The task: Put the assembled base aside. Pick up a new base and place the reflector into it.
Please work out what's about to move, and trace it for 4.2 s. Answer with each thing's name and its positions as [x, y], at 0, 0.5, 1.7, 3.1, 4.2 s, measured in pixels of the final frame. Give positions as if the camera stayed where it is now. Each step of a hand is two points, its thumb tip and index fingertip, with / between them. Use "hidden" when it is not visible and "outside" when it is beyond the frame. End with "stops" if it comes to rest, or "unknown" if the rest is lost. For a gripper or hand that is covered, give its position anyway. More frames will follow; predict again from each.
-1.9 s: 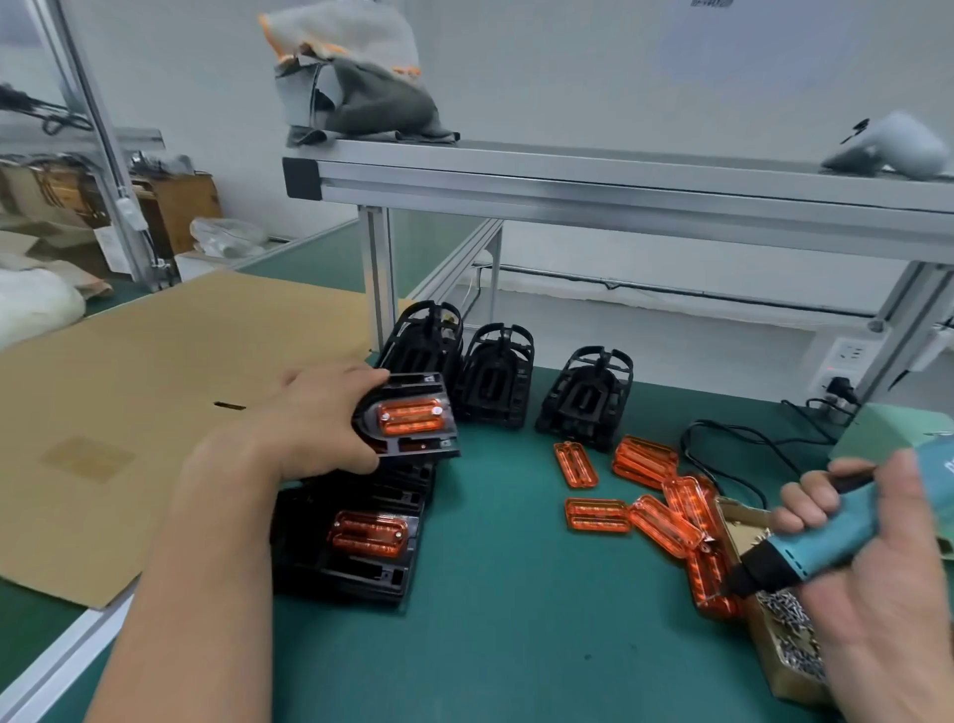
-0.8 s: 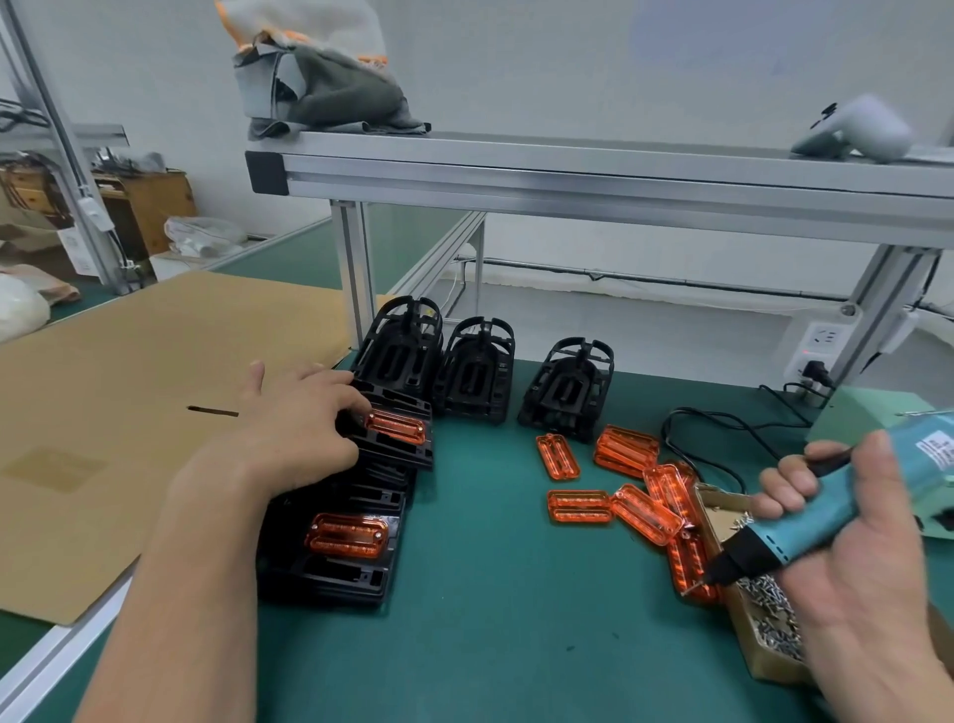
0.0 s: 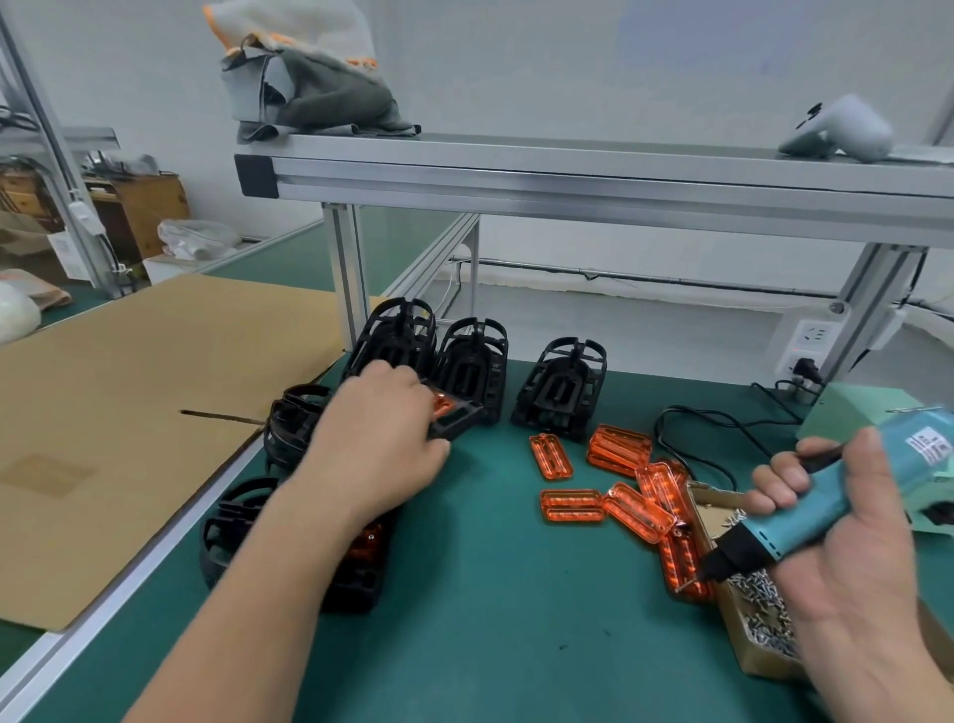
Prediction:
teal electric screwdriver: [827, 499] [835, 498] [838, 497] stops
black plastic base with orange reflector: [440, 414] [446, 458] [456, 473] stops
black plastic base: [394, 338] [394, 338] [404, 336] [578, 566] [621, 619]
left hand: [446, 435]/[424, 425] [503, 476]/[491, 458] [414, 375]/[374, 361] [589, 646]/[544, 583] [565, 624]/[607, 580]
right hand: [861, 426]/[812, 450] [867, 425]/[817, 451] [863, 426]/[816, 450] [879, 424]/[832, 448] [867, 426]/[823, 450]

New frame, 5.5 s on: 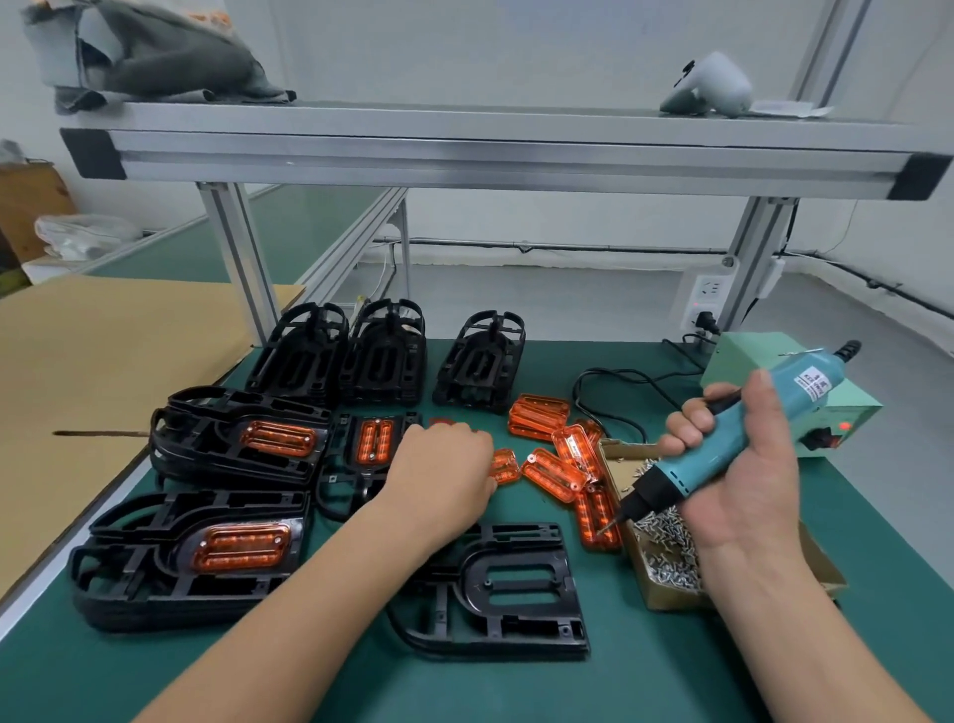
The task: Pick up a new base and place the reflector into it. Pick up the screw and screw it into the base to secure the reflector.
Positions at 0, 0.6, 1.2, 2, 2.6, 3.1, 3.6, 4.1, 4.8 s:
teal electric screwdriver: [733, 435] [739, 434] [742, 435] [741, 436] [741, 434] [739, 436] [750, 436] [835, 440] [846, 444]
black plastic base: [492, 592] [492, 592] [492, 592] [492, 592] [492, 616] [482, 620] [489, 637] [498, 646] [498, 646]
orange reflector: [499, 468] [520, 513] [530, 557] [525, 584] [520, 609] [517, 615] [525, 621] stops
orange reflector: [443, 423] [466, 451] stops
left hand: [494, 471]/[474, 457] [502, 490]/[520, 487] [516, 527]/[535, 527] [511, 554]/[530, 552] [529, 589]/[551, 538] [523, 610]/[541, 549] [536, 618]/[537, 552] [683, 546]/[677, 544] [664, 548]/[675, 564]
right hand: [749, 367]/[714, 396] [756, 368]/[722, 397] [760, 369]/[726, 398] [759, 370]/[724, 398] [760, 372]/[722, 398] [757, 373]/[719, 399] [771, 370]/[734, 397] [874, 383]/[830, 409] [881, 388]/[839, 410]

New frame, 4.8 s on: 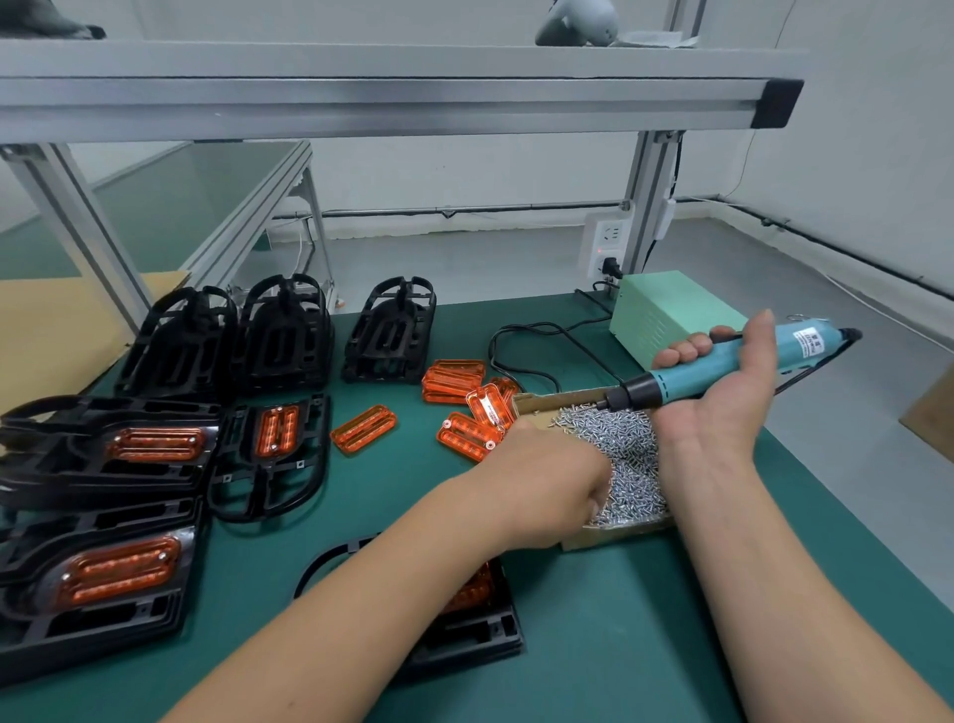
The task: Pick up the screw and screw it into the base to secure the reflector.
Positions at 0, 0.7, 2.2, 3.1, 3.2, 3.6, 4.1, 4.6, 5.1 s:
teal electric screwdriver: [726, 367] [723, 363] [643, 366] [626, 372] [619, 373] [612, 382] [583, 387] [555, 391] [513, 392]
black plastic base: [432, 614] [432, 614] [432, 614] [432, 614] [432, 614] [432, 614] [414, 611] stops
orange reflector: [470, 590] [470, 590] [470, 590] [470, 590] [470, 590] [470, 590] [451, 586] stops
small silver screw: hidden hidden [481, 460] [484, 466] [482, 470] [486, 479] [490, 539] [489, 567] hidden
left hand: [575, 490]/[587, 503] [583, 459]/[595, 468] [467, 470]/[477, 449] [470, 477]/[470, 462] [469, 480]/[471, 465] [464, 480]/[477, 472] [460, 552]/[438, 495] [462, 564]/[439, 521] [462, 563]/[441, 522]
right hand: [751, 310]/[718, 336] [744, 308]/[712, 335] [663, 303]/[624, 326] [649, 316]/[602, 334] [643, 318]/[597, 336] [645, 319]/[596, 344] [575, 328]/[548, 362] [523, 358]/[511, 388] [445, 421]/[450, 441]

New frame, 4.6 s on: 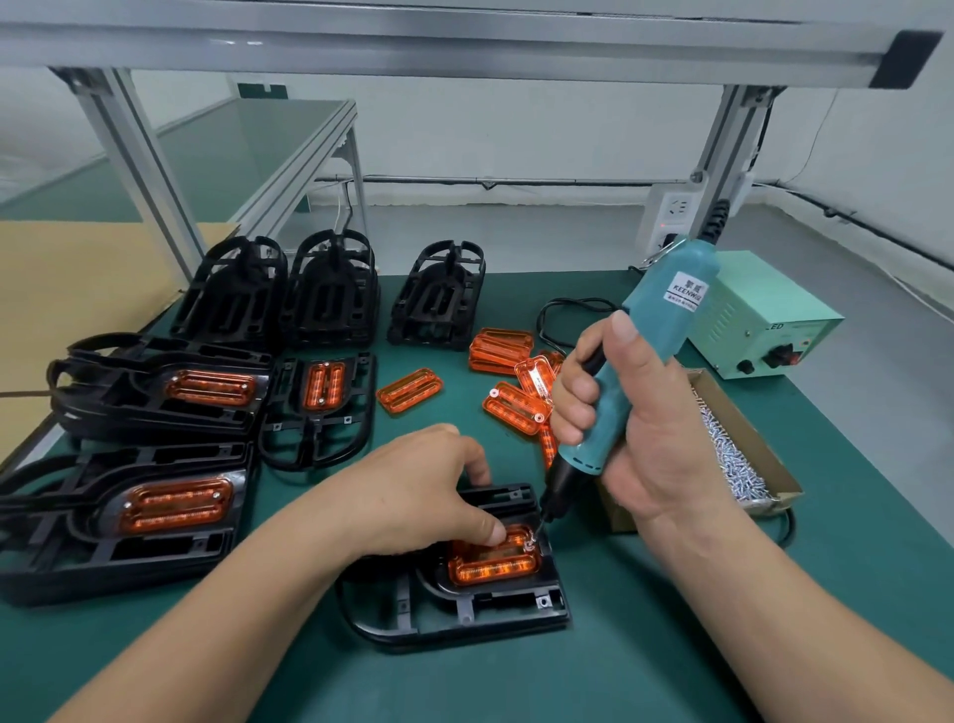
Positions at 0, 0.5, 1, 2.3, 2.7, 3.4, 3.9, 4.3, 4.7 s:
teal electric screwdriver: [634, 362] [598, 357] [567, 366] [610, 341] [666, 349] [664, 357] stops
black plastic base: [456, 572] [458, 574] [457, 573] [460, 578] [478, 596] stops
orange reflector: [493, 555] [494, 556] [494, 556] [498, 558] [521, 589] stops
small silver screw: [534, 540] hidden hidden [562, 584] stops
left hand: [507, 534]/[484, 489] [507, 533]/[486, 490] [509, 534]/[492, 497] [509, 535]/[487, 496] [440, 443]/[474, 432] [468, 407]/[468, 435] [470, 442]/[485, 439] [491, 444]/[514, 438] [499, 461]/[517, 439]
right hand: [605, 323]/[580, 356] [529, 381]/[518, 405] [493, 402]/[493, 417] [584, 332]/[525, 382] [677, 280]/[640, 313] [674, 286]/[641, 320] [670, 289]/[636, 323] [678, 286]/[645, 321] [678, 286]/[645, 318]

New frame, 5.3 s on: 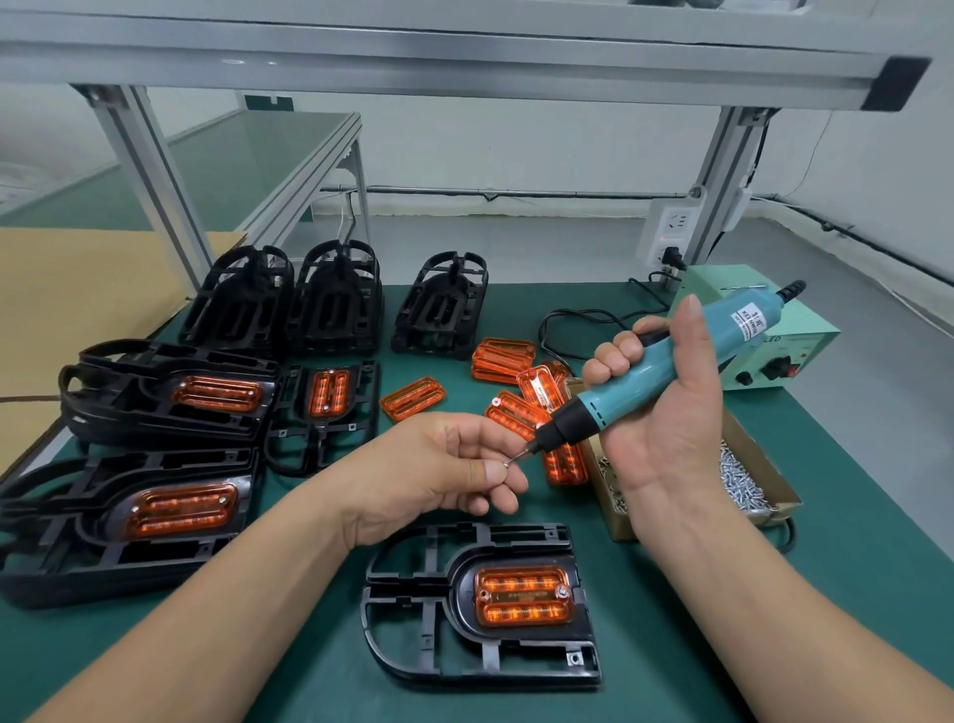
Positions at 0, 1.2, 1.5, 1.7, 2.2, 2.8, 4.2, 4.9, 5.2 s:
teal electric screwdriver: [665, 368] [658, 370] [656, 371] [658, 370] [659, 369] [652, 362] [591, 396] [508, 389] [511, 396]
small silver screw: [507, 464] [508, 465] [508, 464] [508, 462] [510, 463] [508, 466] [488, 588] stops
left hand: [500, 474]/[518, 454] [501, 474]/[516, 459] [503, 475]/[514, 458] [505, 476]/[514, 455] [505, 477]/[514, 454] [499, 474]/[510, 453] [472, 553]/[502, 523] [458, 551]/[454, 542] [459, 548]/[466, 547]
right hand: [673, 300]/[641, 332] [671, 299]/[638, 332] [669, 300]/[634, 334] [671, 299]/[636, 333] [671, 298]/[637, 332] [655, 298]/[623, 328] [562, 357]/[537, 390] [436, 435]/[445, 469] [431, 455]/[448, 469]

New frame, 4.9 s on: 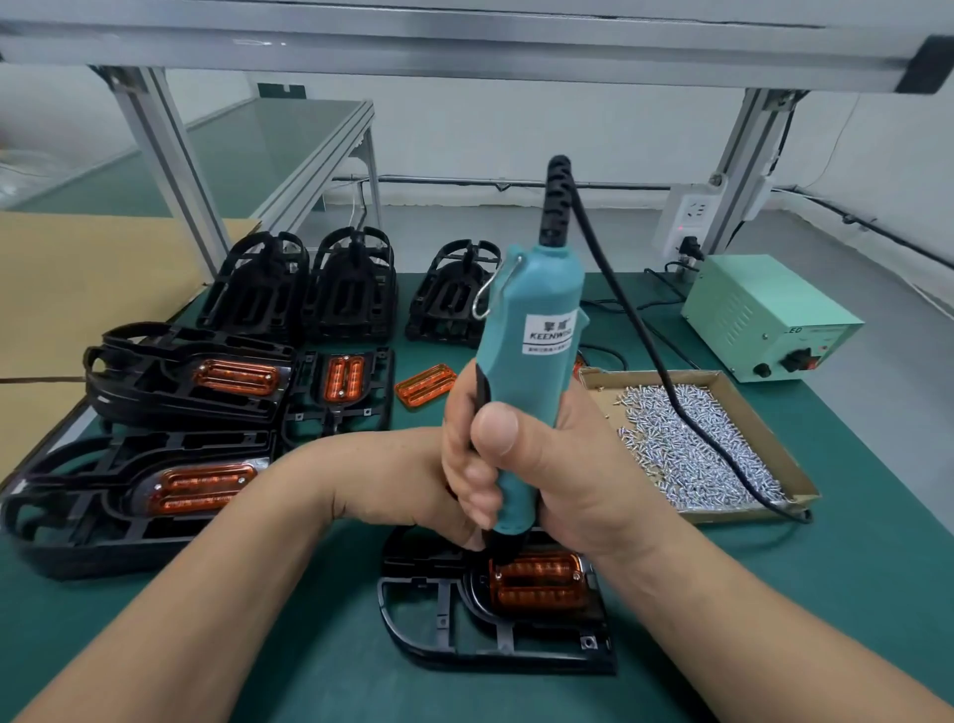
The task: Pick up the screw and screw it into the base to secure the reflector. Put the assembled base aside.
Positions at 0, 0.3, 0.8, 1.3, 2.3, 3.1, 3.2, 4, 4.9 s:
teal electric screwdriver: [528, 373] [531, 379] [651, 326] [723, 350] [695, 358] stops
black plastic base: [496, 595] [496, 596] [499, 586] [465, 546] [358, 384] [343, 390] stops
orange reflector: [538, 581] [538, 581] [538, 581] [501, 540] [365, 356] [343, 365] stops
small silver screw: [577, 577] [577, 577] [577, 577] [539, 540] hidden hidden hidden hidden hidden
small silver screw: [496, 575] [497, 574] [497, 574] [461, 529] hidden hidden hidden hidden hidden
black plastic base: [256, 283] [256, 283] [256, 283] [256, 283] [256, 283] [256, 283] [256, 283] [266, 282] [267, 233]
left hand: [471, 535]/[468, 526] [472, 532]/[481, 530] [499, 537]/[512, 526] [483, 483]/[498, 463] [323, 359]/[305, 373] [293, 359]/[281, 365] [291, 363]/[279, 368] [235, 280]/[220, 289] [223, 249]/[218, 267]
right hand: [457, 415]/[462, 452] [452, 436]/[466, 451] [627, 310]/[564, 330] [762, 278]/[709, 310] [698, 290]/[669, 320] stops

